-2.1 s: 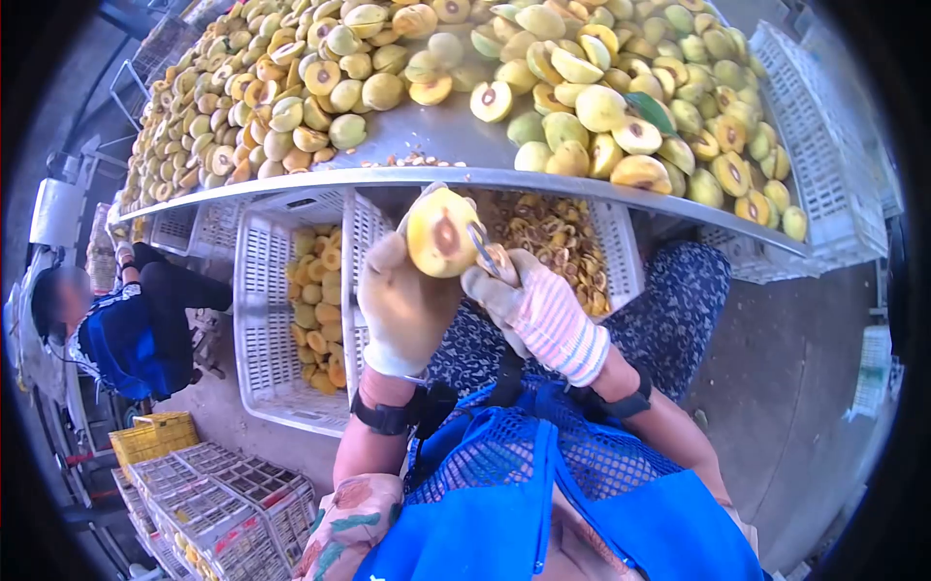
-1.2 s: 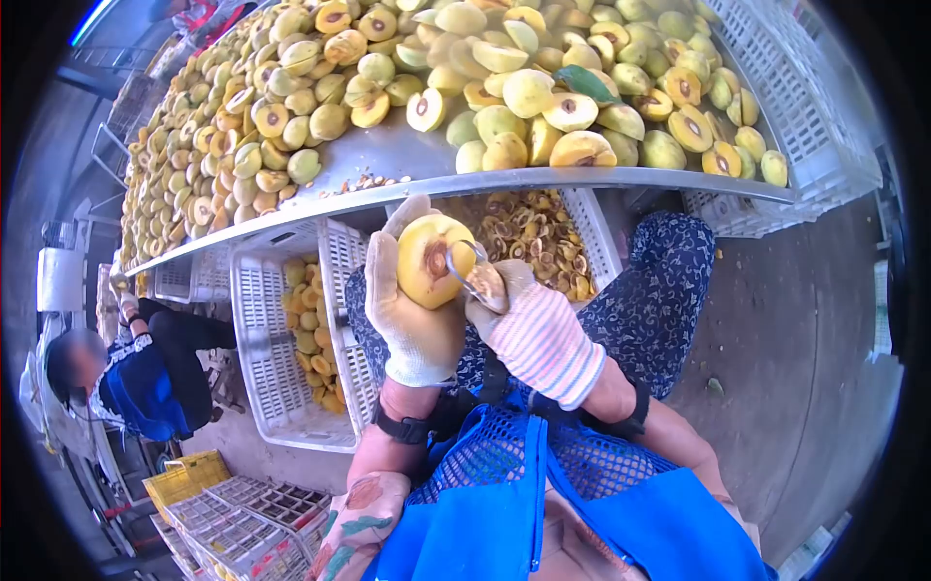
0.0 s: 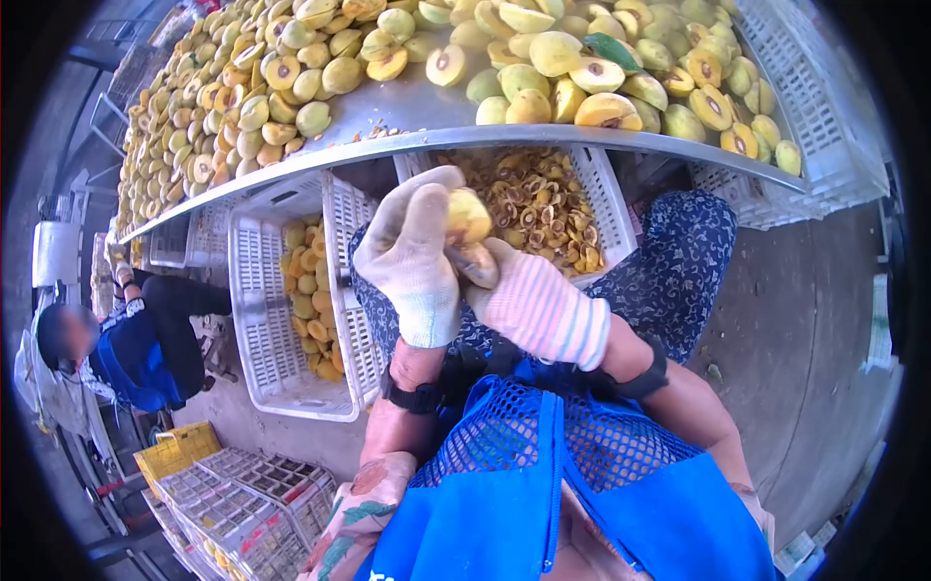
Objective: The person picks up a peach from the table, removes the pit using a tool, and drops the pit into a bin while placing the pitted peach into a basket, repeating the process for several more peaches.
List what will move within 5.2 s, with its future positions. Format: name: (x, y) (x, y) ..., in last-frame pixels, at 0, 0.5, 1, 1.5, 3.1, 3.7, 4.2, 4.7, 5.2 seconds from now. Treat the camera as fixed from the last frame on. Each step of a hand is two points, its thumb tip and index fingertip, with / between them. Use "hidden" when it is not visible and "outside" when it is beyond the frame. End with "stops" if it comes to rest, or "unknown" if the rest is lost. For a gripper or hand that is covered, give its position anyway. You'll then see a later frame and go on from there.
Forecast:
metal pitting tool: (474, 261) (512, 287) (493, 238) (514, 239) (487, 238) (473, 263) (515, 235) (517, 245) (560, 110)
yellow peach half: (461, 218) (456, 243) (333, 246) hidden hidden hidden hidden hidden hidden
orange-yellow peach half: (387, 62) (387, 62) (387, 62) (390, 60) (467, 201) (456, 213) hidden hidden hidden
pale yellow peach half: (447, 65) (447, 65) (447, 65) (447, 65) (447, 65) (447, 65) (447, 65) (455, 67) (502, 153)
left hand: (420, 187)/(441, 177) (483, 236)/(478, 215) (282, 226)/(319, 209) (394, 60)/(372, 78) (411, 159)/(446, 150) (394, 174)/(444, 168) (275, 228)/(270, 223) (465, 68)/(447, 66) (508, 201)/(468, 104)
right hand: (482, 290)/(487, 278) (494, 325)/(489, 319) (495, 280)/(496, 275) (525, 246)/(537, 243) (494, 268)/(507, 240) (472, 263)/(489, 286) (525, 244)/(534, 242) (522, 254)/(531, 251) (541, 121)/(526, 143)

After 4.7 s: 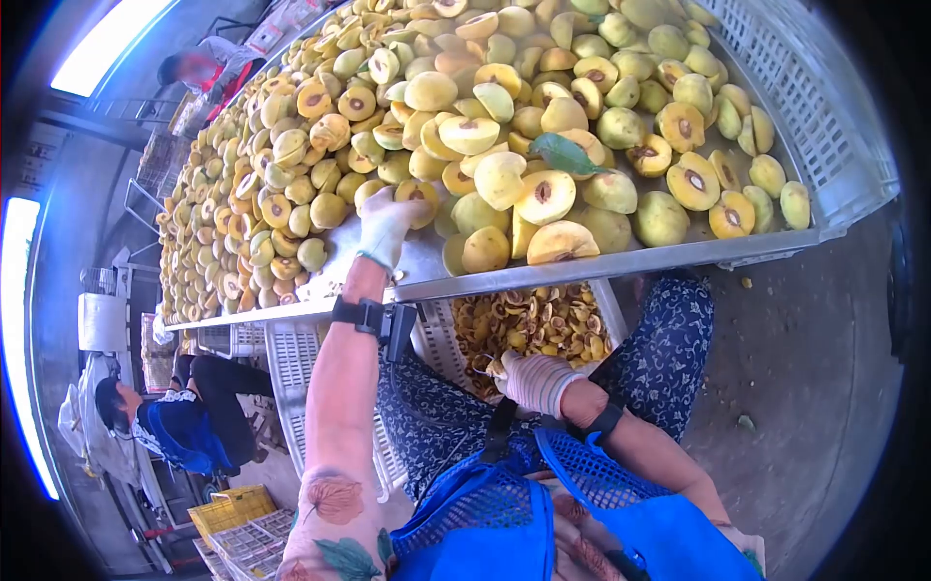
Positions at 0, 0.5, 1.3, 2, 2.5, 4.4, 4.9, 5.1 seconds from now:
metal pitting tool: (496, 369) (448, 331) (467, 363) (418, 386) (414, 382) (499, 385) (505, 375) (502, 373)
pale yellow peach half: (416, 202) (411, 369) (390, 411) (380, 386) (383, 385) hidden hidden hidden
yellow-green peach half: (480, 214) (480, 214) (480, 214) (480, 214) (480, 214) (480, 214) (487, 216) (448, 219)
golden peach half: (486, 250) (486, 250) (486, 250) (486, 250) (486, 250) (486, 250) (486, 250) (461, 255)
pale green peach half: (457, 254) (457, 254) (457, 254) (457, 254) (457, 254) (457, 254) (433, 266) (425, 271)
large yellow peach half: (500, 179) (500, 179) (500, 179) (500, 179) (500, 179) (500, 179) (500, 179) (487, 198)
left hand: (424, 204)/(411, 199) (424, 403)/(388, 313) (366, 441)/(379, 362) (340, 374)/(367, 346) (344, 365)/(375, 348) (299, 386)/(279, 389) (492, 221)/(470, 191) (451, 227)/(435, 200)
right hand: (499, 380)/(513, 370) (426, 353)/(433, 353) (450, 390)/(457, 374) (425, 406)/(439, 387) (426, 410)/(436, 385) (503, 397)/(505, 390) (505, 387)/(519, 379) (505, 385)/(518, 378)

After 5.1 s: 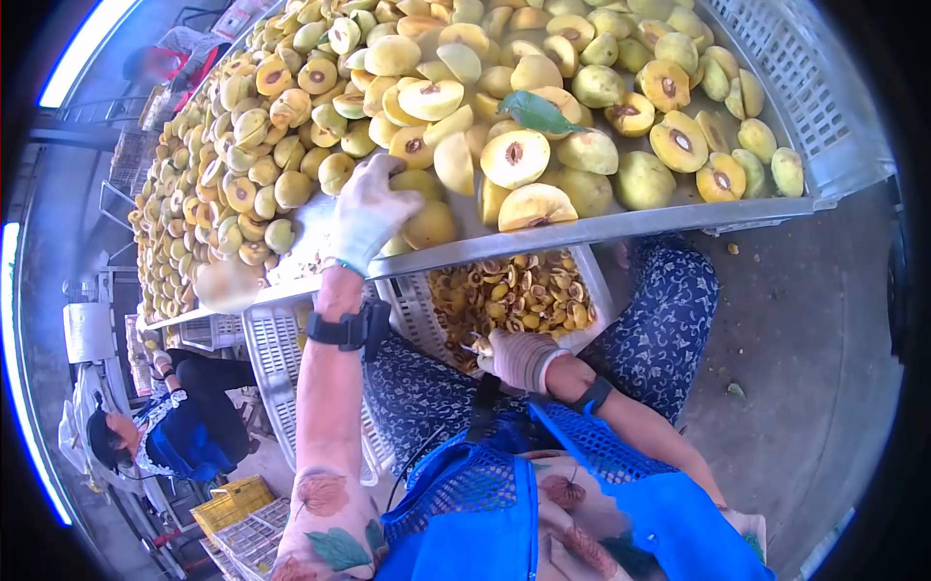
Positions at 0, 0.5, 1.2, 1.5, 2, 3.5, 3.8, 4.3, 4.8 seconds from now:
metal pitting tool: (482, 347) (485, 344) (394, 364) (369, 388) (403, 367) (389, 423) (397, 421) (486, 352) (445, 334)
yellow-green peach half: (415, 187) (386, 196) (310, 346) (322, 395) (354, 384) (355, 412) (345, 391) hidden hidden
golden peach half: (429, 225) (411, 228) (411, 228) (411, 228) (411, 228) (411, 228) (411, 228) (415, 225) (341, 290)
pale green peach half: (393, 244) (333, 251) stops
large yellow peach half: (454, 163) (442, 180) stops
left hand: (416, 196)/(398, 169) (389, 212)/(390, 178) (261, 340)/(305, 309) (272, 381)/(305, 348) (293, 363)/(346, 334) (299, 401)/(344, 372) (283, 381)/(324, 358) (403, 241)/(374, 222) (318, 333)/(324, 249)
right hand: (485, 361)/(499, 352) (482, 358)/(501, 349) (401, 397)/(395, 381) (370, 410)/(390, 387) (405, 393)/(419, 369) (387, 451)/(403, 458) (398, 453)/(405, 450) (506, 360)/(508, 348) (446, 372)/(432, 360)

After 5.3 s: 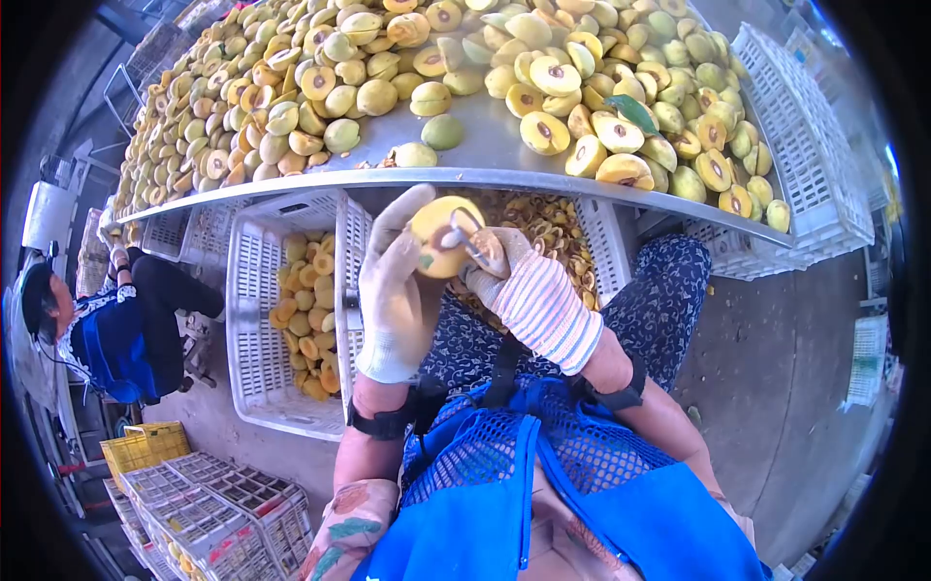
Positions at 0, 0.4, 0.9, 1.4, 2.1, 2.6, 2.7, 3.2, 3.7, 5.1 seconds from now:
metal pitting tool: (484, 248) (495, 274) (498, 265) (494, 292) (506, 295) (510, 284) (530, 256) (515, 293) (522, 250) (508, 253)
golden peach half: (445, 237) (461, 246) (502, 231) (518, 255) (522, 254) (457, 248) (420, 256) hidden hidden hidden
pale green peach half: (415, 155) (415, 155) (415, 155) (415, 155) (415, 155) (415, 155) (415, 155) (425, 160) (421, 180) (485, 239)
left hand: (390, 236)/(421, 187) (401, 233)/(447, 192) (448, 239)/(475, 189) (469, 220)/(500, 217) (446, 206)/(502, 229) (383, 215)/(443, 210) (349, 232)/(404, 220) (433, 154)/(411, 131) (384, 159)/(431, 146) (439, 206)/(488, 189)
right hand: (464, 277)/(479, 244) (485, 297)/(509, 283) (506, 294)/(509, 279) (502, 332)/(501, 303) (500, 344)/(488, 330) (508, 331)/(497, 326) (527, 301)/(520, 301) (522, 311)/(529, 301) (516, 283)/(505, 271) (512, 273)/(530, 261)

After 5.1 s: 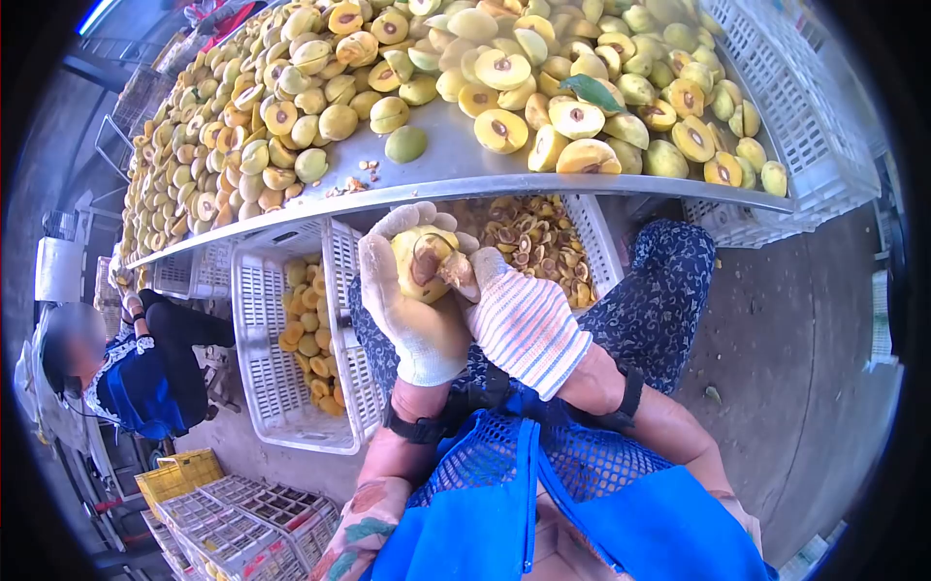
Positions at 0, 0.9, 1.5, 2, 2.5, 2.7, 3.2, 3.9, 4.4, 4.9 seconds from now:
metal pitting tool: (455, 270) (431, 310) (478, 335) (492, 278) (499, 310) (508, 291) (499, 298) (429, 291) (397, 314) (440, 299)
pale green peach half: (423, 261) (396, 295) (324, 315) (297, 322) hidden hidden hidden hidden hidden hidden
green peach half: (406, 144) (406, 144) (406, 144) (406, 144) (413, 139) (406, 150) (385, 192) (346, 280) (370, 297) (371, 298)
left hand: (361, 243)/(415, 213) (330, 281)/(381, 246) (428, 282)/(443, 271) (267, 307)/(288, 293) (417, 148)/(407, 118) (404, 148)/(397, 127) (418, 165)/(410, 144) (291, 277)/(318, 248) (304, 284)/(347, 264) (320, 291)/(338, 283)
right hand: (461, 290)/(481, 274) (442, 342)/(457, 319) (455, 356)/(450, 342) (491, 303)/(495, 289) (511, 320)/(519, 315) (519, 314)/(524, 304) (503, 321)/(512, 307) (435, 320)/(422, 308) (416, 329)/(424, 315) (401, 339)/(408, 311)

